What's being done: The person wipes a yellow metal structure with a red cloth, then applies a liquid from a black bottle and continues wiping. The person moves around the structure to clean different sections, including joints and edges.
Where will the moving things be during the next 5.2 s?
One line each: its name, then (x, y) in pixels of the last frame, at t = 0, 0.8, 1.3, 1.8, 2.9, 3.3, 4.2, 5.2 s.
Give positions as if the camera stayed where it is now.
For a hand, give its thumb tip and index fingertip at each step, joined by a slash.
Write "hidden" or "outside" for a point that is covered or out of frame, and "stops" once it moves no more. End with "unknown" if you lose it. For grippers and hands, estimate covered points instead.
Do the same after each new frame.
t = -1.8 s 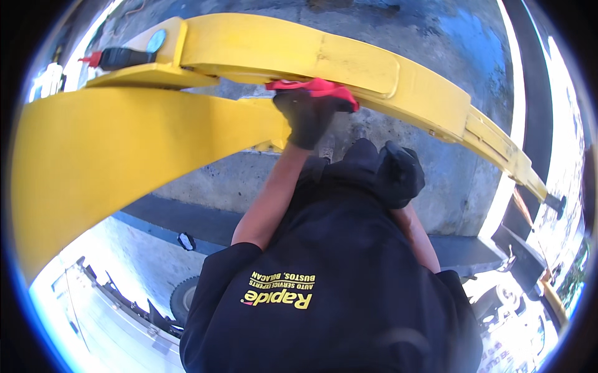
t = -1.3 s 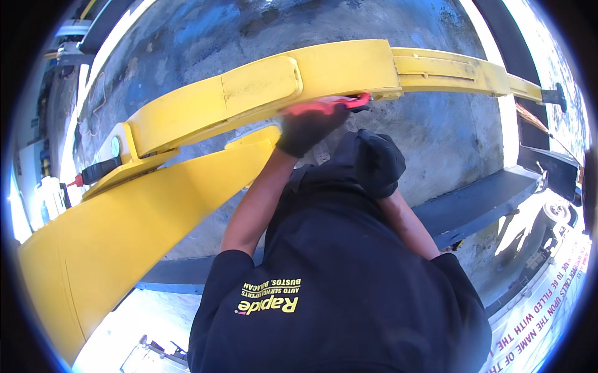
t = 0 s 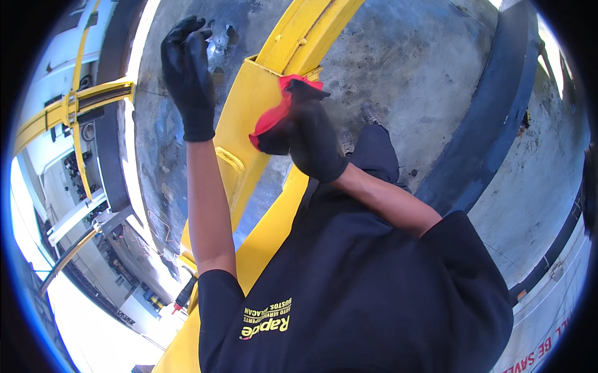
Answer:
red and black cloth: (280, 112) (272, 154) (298, 103) (309, 119) (278, 58) (290, 21) outside (336, 0)
left hand: (189, 36)/(192, 20) (180, 31)/(176, 23) (206, 26)/(201, 17) (215, 31)/(224, 27) (229, 81)/(234, 91) (251, 80)/(244, 91) (271, 35)/(266, 38) (298, 2)/(294, 7)
right hand: (291, 117)/(293, 109) (271, 135)/(276, 120) (293, 105)/(295, 100) (299, 110)/(302, 106) (290, 45)/(301, 41) (289, 18)/(295, 16) outside outside

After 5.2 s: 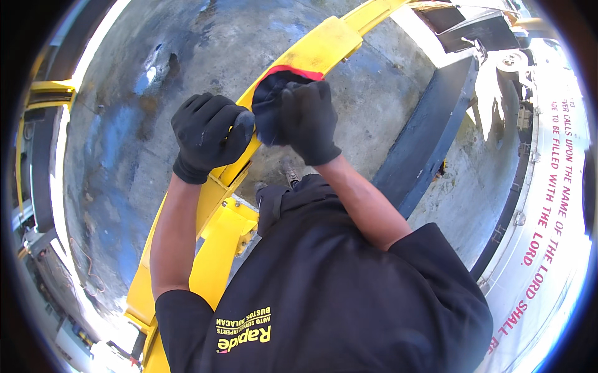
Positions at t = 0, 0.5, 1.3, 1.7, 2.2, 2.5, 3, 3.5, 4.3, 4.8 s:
red and black cloth: (279, 98) (306, 92) (300, 99) (301, 97) (326, 72) (242, 160) (285, 117) (248, 159) (292, 104) (313, 86)
right hand: (284, 95)/(292, 95) (309, 85)/(312, 89) (295, 92)/(304, 83) (304, 92)/(314, 81) (328, 64)/(332, 61) (239, 160)/(244, 145) (271, 123)/(284, 113) (252, 153)/(256, 145) (295, 100)/(302, 89) (313, 76)/(317, 69)

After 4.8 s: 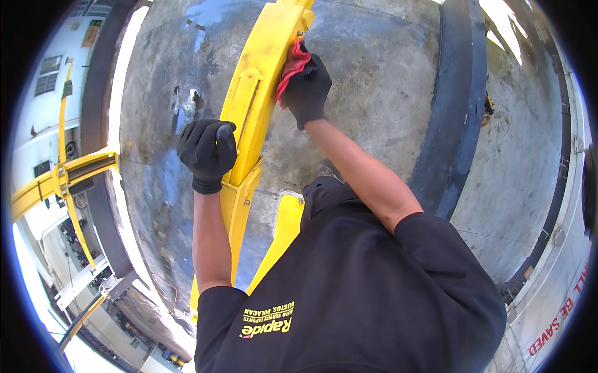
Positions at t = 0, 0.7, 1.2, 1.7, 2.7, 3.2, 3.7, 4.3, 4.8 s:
red and black cloth: (293, 69) (320, 21) (285, 48) (291, 54) (269, 36) (236, 81) (223, 147) (236, 59) (231, 63)
left hand: (224, 120)/(226, 126) (226, 117)/(229, 123) (225, 119)/(228, 125) (226, 120)/(229, 124) (176, 144)/(183, 145) (162, 236)/(180, 219) (170, 237)/(184, 219) (164, 224)/(185, 214) (152, 199)/(173, 194)
right hand: (287, 61)/(290, 53) (315, 10)/(313, 10) (294, 30)/(297, 31) (282, 41)/(287, 36) (267, 19)/(270, 16) (232, 91)/(238, 85) (221, 142)/(225, 139) (231, 63)/(238, 61) (233, 67)/(229, 63)

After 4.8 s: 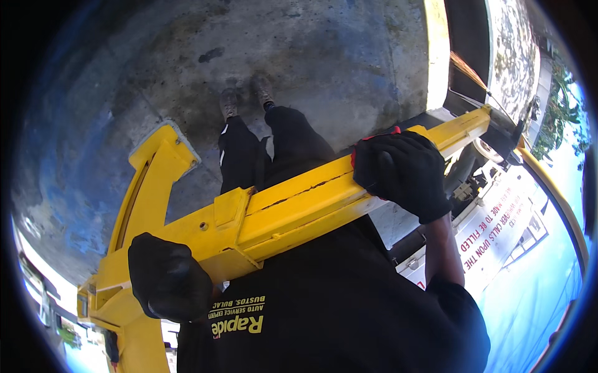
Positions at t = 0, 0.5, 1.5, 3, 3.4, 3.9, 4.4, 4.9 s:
red and black cloth: (374, 157) (244, 138) (154, 247) (168, 231) (183, 207) (224, 206) (227, 191) (190, 241)
left hand: (165, 301)/(178, 266) (77, 299)/(81, 294) (38, 210)/(50, 200) (72, 177)/(72, 184) (77, 172)/(79, 178) (76, 189)/(81, 184) (77, 186)/(82, 185) (79, 175)/(79, 182)
right hand: (368, 162)/(372, 151) (249, 141)/(239, 131) (150, 246)/(145, 243) (167, 229)/(164, 234) (177, 211)/(174, 213) (224, 207)/(224, 206) (218, 196)/(218, 189) (179, 241)/(181, 237)

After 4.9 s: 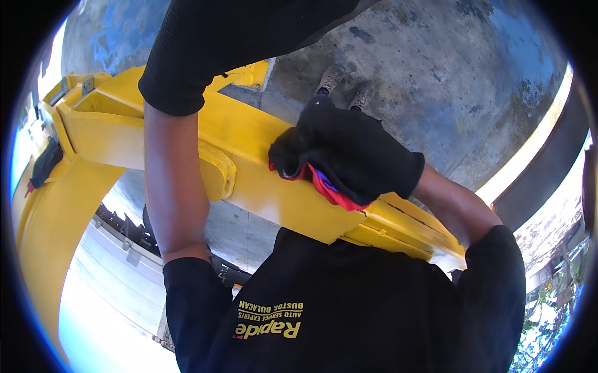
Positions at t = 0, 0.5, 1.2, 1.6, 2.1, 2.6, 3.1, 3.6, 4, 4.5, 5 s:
red and black cloth: (310, 170) (318, 144) (231, 129) (248, 133) (290, 138) (172, 95) (162, 90) (147, 93) (161, 92) (355, 195) (470, 253)
right hand: (299, 158)/(298, 155) (298, 127)/(298, 131) (190, 108)/(180, 101) (212, 111)/(209, 113) (251, 123)/(250, 125) (159, 81)/(156, 82) (141, 62)/(144, 72) (132, 78)/(133, 84) (148, 72)/(145, 80) (354, 183)/(337, 166) (464, 252)/(470, 232)

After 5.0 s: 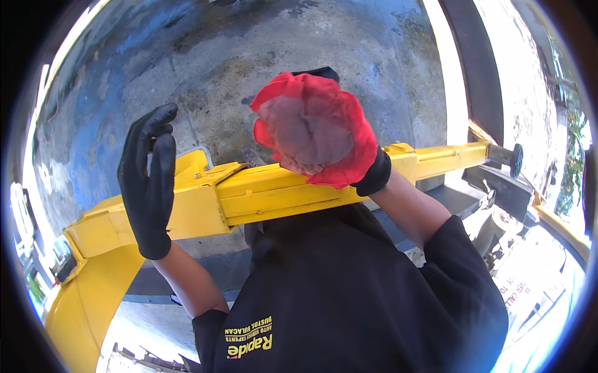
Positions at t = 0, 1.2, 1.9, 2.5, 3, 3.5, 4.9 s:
red and black cloth: (312, 129) (462, 161) (449, 150) (430, 160) (464, 148) (480, 150) (471, 133)
left hand: (158, 135)/(166, 115) (339, 242)/(341, 230) (462, 125)/(460, 115) (456, 128)/(456, 118) (468, 149)/(474, 140) (472, 158)/(481, 150) (475, 120)/(471, 106)
right hand: (293, 133)/(276, 118) (448, 167)/(443, 151) (446, 154)/(465, 145) (432, 163)/(436, 158) (467, 152)/(468, 146) (490, 149)/(489, 141) (479, 131)/(464, 130)

